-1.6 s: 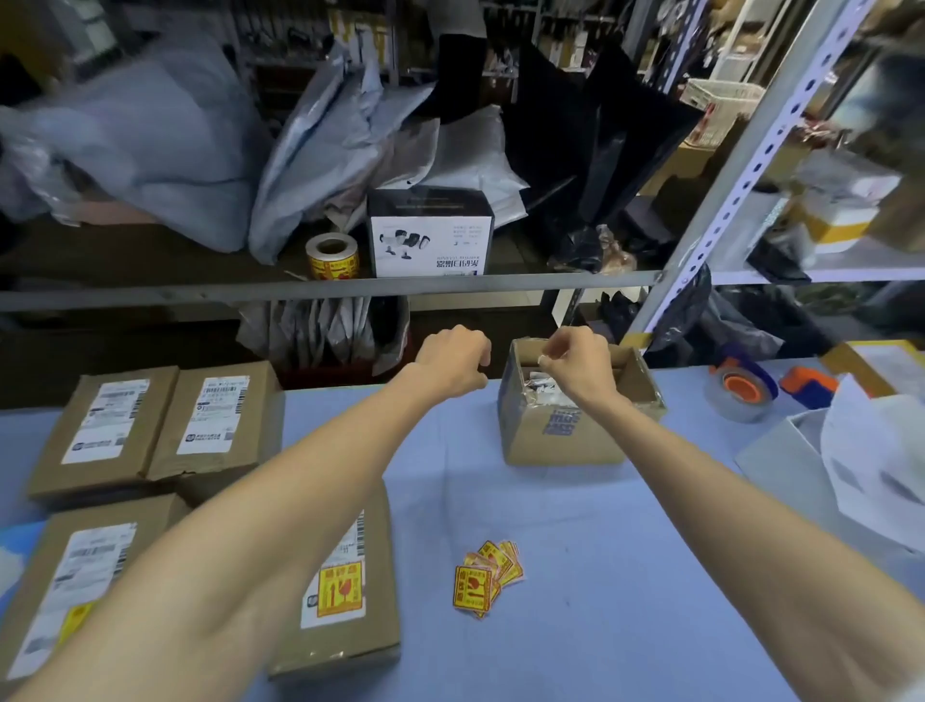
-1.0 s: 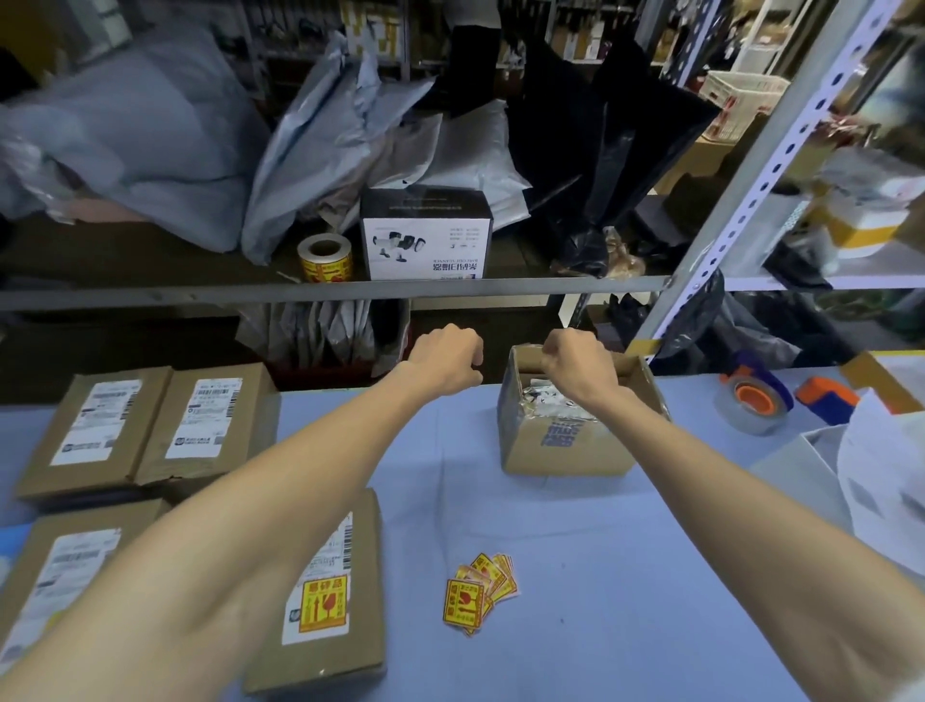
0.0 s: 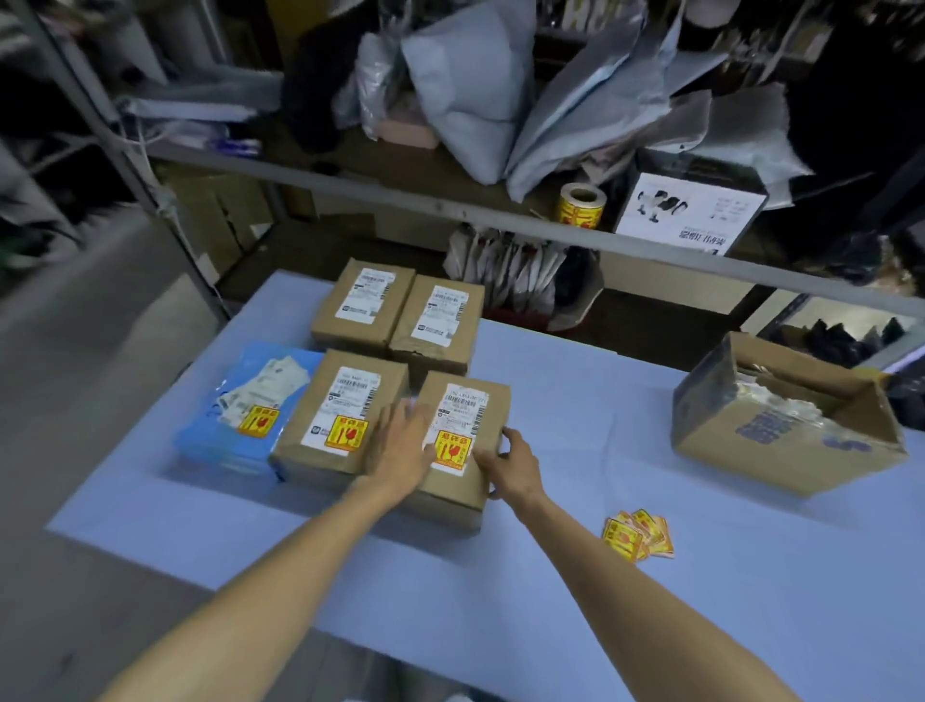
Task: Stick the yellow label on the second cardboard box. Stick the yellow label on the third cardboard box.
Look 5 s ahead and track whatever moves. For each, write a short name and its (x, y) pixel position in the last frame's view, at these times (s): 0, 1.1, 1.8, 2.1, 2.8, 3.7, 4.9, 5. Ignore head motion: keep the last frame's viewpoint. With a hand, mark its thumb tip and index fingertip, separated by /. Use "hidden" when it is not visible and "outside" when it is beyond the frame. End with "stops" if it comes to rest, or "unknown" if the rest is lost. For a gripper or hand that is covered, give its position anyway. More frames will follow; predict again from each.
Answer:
cardboard box with shipping label: (451, 446) (391, 427) stops
cardboard box with shipping label: (438, 324) (438, 324) (442, 318) (489, 313) (527, 442) (523, 456) stops
left hand: (432, 437)/(428, 401) (370, 375)/(368, 344) (419, 342)/(415, 307) (466, 333)/(448, 308) (495, 462)/(487, 427) (489, 463)/(487, 432) stops
right hand: (474, 452)/(495, 427) (420, 420)/(447, 403) (445, 343)/(467, 343) (494, 339)/(514, 336) (534, 469)/(566, 462) (533, 481)/(563, 445) (539, 487)/(569, 454) (539, 487)/(569, 454)

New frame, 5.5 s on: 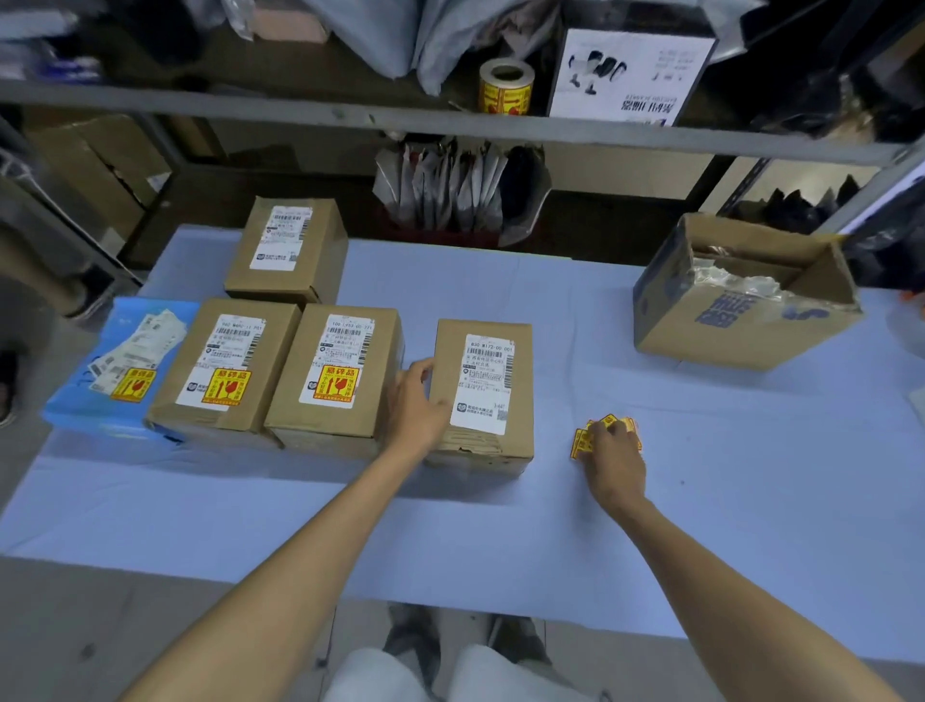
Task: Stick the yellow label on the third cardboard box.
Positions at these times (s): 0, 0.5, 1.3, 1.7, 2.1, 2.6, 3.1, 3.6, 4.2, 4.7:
yellow fragile sticker: (584, 441) (586, 444) (510, 331) (488, 322) (492, 333) (481, 329) (482, 316) (476, 319) (471, 330) (491, 333)
white sticker backing paper: hidden hidden hidden hidden hidden hidden (472, 316) (466, 324) (459, 334) (446, 341)
left hand: (446, 401)/(437, 362) (440, 392)/(434, 356) (491, 340)/(490, 335) (464, 299)/(471, 304) (467, 309)/(473, 316) (473, 314)/(483, 323) (458, 305)/(464, 314) (472, 303)/(467, 299) (474, 312)/(478, 308) (443, 319)/(447, 338)
right hand: (585, 461)/(594, 436) (602, 447)/(608, 434) (501, 322)/(513, 326) (493, 312)/(501, 314) (497, 320)/(505, 321) (486, 312)/(491, 319) (501, 315)/(493, 316) (492, 310)/(488, 316) (486, 321)/(494, 318) (510, 323)/(514, 319)

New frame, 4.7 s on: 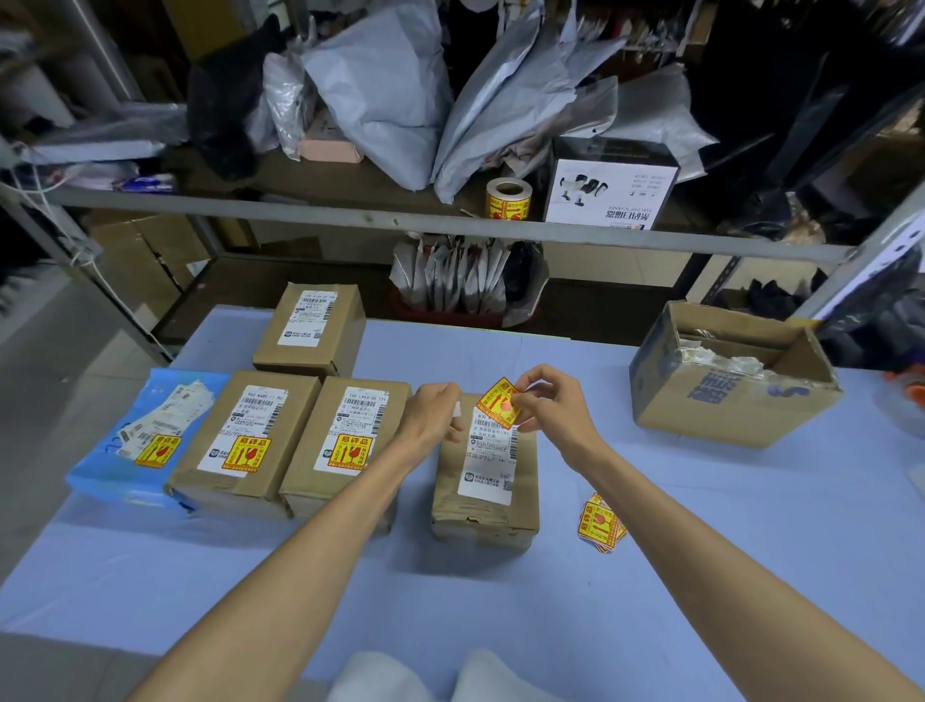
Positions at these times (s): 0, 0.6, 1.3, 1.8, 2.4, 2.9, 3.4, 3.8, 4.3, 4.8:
yellow fragile sticker: (499, 402) (507, 433) (501, 449) (499, 457) (503, 474) stops
white sticker backing paper: (457, 411) (464, 420) (461, 439) (456, 444) (460, 453) (468, 458) stops
left hand: (454, 391)/(457, 409) (497, 417)/(493, 424) (492, 446)/(484, 446) (492, 452)/(484, 449) (493, 470)/(466, 452) (496, 476)/(467, 458) (496, 477)/(468, 464) (495, 462)/(472, 462) (503, 459)/(469, 458) (498, 488)/(477, 469)
right hand: (515, 396)/(518, 392) (512, 420)/(511, 414) (515, 454)/(523, 435) (517, 460)/(532, 445) (522, 473)/(536, 456) (517, 481)/(531, 463) (512, 484)/(543, 476) (499, 455)/(536, 473) (500, 455)/(538, 467) (499, 490)/(537, 474)

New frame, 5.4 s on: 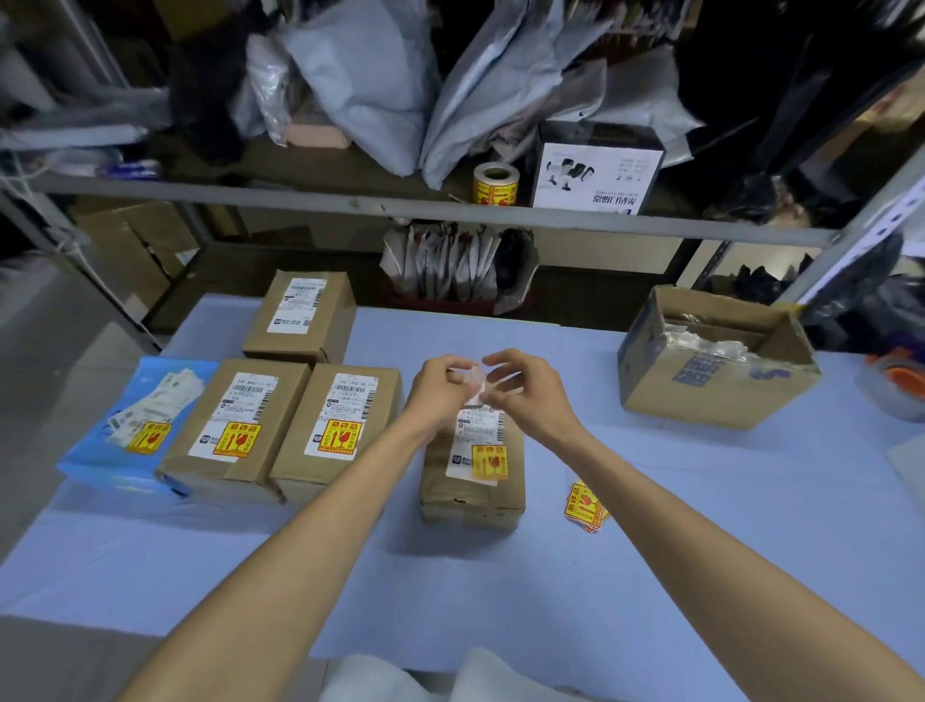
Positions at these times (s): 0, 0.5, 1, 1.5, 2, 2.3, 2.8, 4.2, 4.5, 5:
white sticker backing paper: (473, 378) (484, 366) (487, 368) (497, 349) (493, 350) (489, 348) (505, 351) hidden hidden hidden
left hand: (474, 387)/(479, 368) (482, 371)/(484, 363) (484, 360)/(483, 355) (500, 356)/(499, 345) (493, 343)/(489, 347) (489, 342)/(491, 358) (507, 350)/(503, 350) (606, 288)/(603, 275) (513, 304)/(509, 295) (371, 342)/(367, 333)
right hand: (482, 395)/(484, 366) (491, 362)/(480, 365) (499, 364)/(485, 356) (500, 342)/(501, 346) (496, 352)/(492, 346) (493, 342)/(491, 350) (507, 351)/(508, 346) (651, 282)/(659, 276) (547, 307)/(548, 290) (410, 338)/(421, 313)

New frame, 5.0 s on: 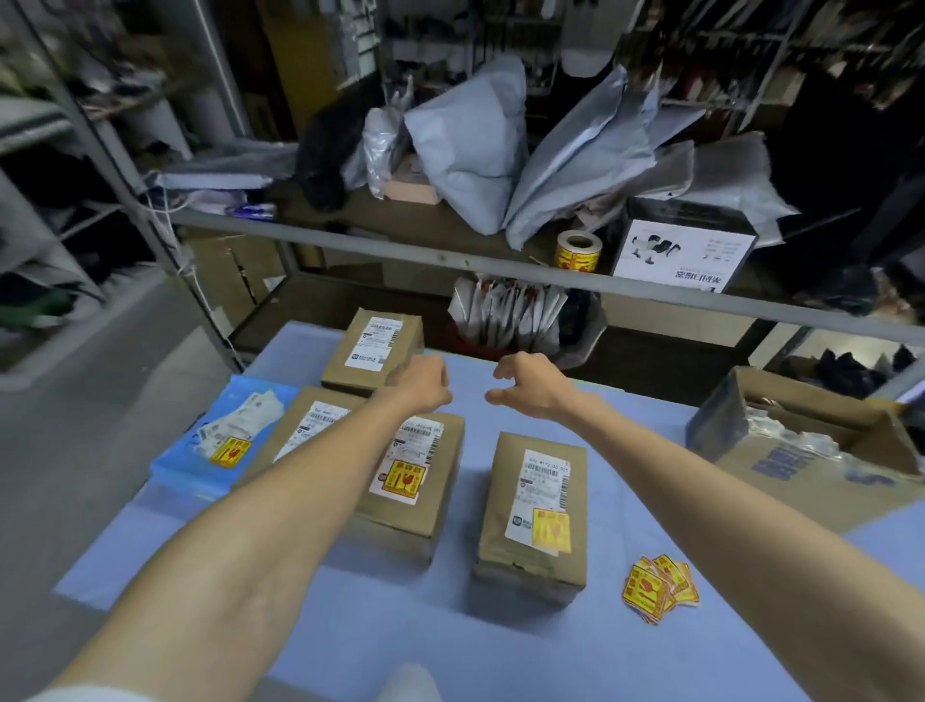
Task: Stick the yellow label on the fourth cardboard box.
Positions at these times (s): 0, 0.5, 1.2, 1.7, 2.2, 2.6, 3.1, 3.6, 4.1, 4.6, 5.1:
cardboard box with shipping label: (408, 475) (408, 475) (408, 475) (408, 475) (408, 475) (408, 475) (408, 475) (408, 475) (357, 459) stops
cardboard box with shipping label: (535, 511) (535, 511) (535, 511) (535, 511) (535, 511) (535, 511) (535, 511) (484, 495) (443, 483) stops
cardboard box with shipping label: (374, 350) (374, 350) (376, 350) (382, 324) (455, 333) (607, 388) (660, 452) (600, 502) (552, 495) (571, 508) (583, 514)
cardboard box with shipping label: (306, 434) (306, 434) (306, 434) (306, 434) (306, 434) (306, 434) (306, 434) (306, 434) (270, 440) stops
left hand: (447, 391)/(443, 382) (386, 384)/(382, 371) (348, 367)/(334, 343) (360, 354)/(341, 323) (433, 359)/(407, 319) (598, 419)/(560, 371) (659, 481)/(609, 429) (584, 535)/(547, 487) (532, 527)/(503, 482) (554, 538)/(524, 490) (560, 542)/(535, 497)
right hand: (487, 394)/(498, 369) (425, 388)/(438, 369) (378, 366)/(405, 348) (385, 360)/(406, 323) (456, 352)/(492, 321) (623, 415)/(661, 383) (692, 488)/(708, 449) (628, 541)/(641, 495) (567, 532)/(587, 490) (585, 545)/(613, 497) (603, 552)/(624, 509)

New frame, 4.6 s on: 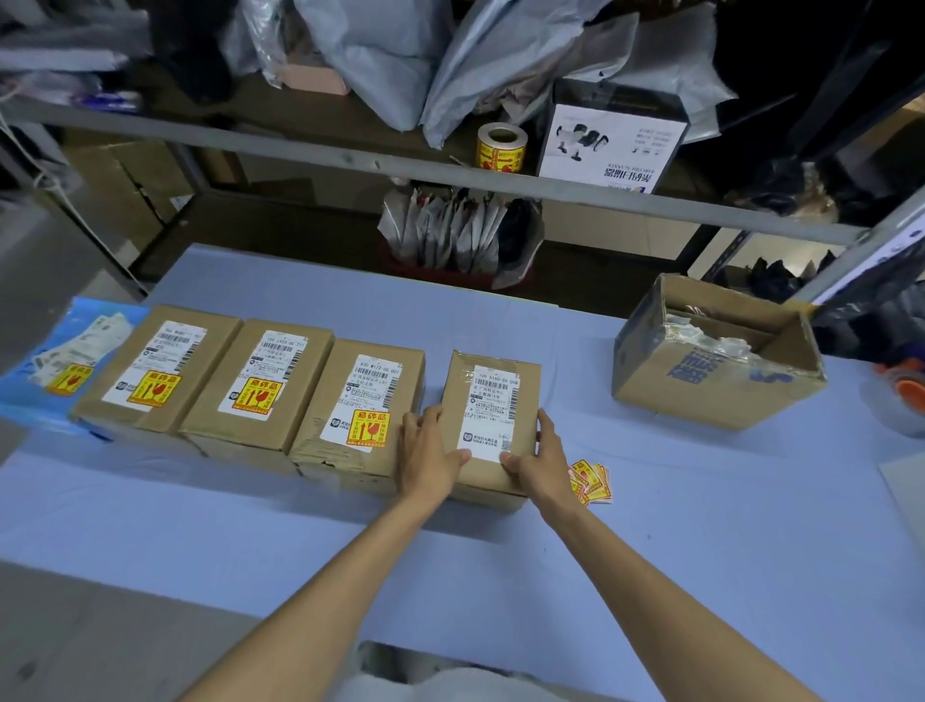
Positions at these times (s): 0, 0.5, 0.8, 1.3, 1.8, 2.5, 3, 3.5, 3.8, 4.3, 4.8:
cardboard box with shipping label: (488, 423) (500, 428) (503, 431) (505, 434) (506, 430) (499, 450) stops
yellow fragile sticker: hidden hidden hidden (564, 494) (564, 489) (563, 405) (517, 380) (519, 386) (508, 381) (505, 379) (510, 387)
left hand: (469, 452)/(440, 408) (475, 456)/(453, 414) (474, 459)/(453, 423) (470, 455)/(468, 408) (475, 459)/(483, 425) (521, 400)/(524, 386) (495, 374)/(495, 373) (495, 369)/(500, 373) (495, 371)/(501, 380) stops
right hand: (500, 457)/(532, 410) (517, 461)/(541, 421) (518, 462)/(538, 422) (580, 464)/(582, 452) (569, 500)/(581, 486) (567, 405)/(563, 410) (522, 380)/(519, 381) (527, 382)/(522, 382) (514, 379)/(529, 363) (513, 373)/(507, 375) (516, 372)/(503, 373)

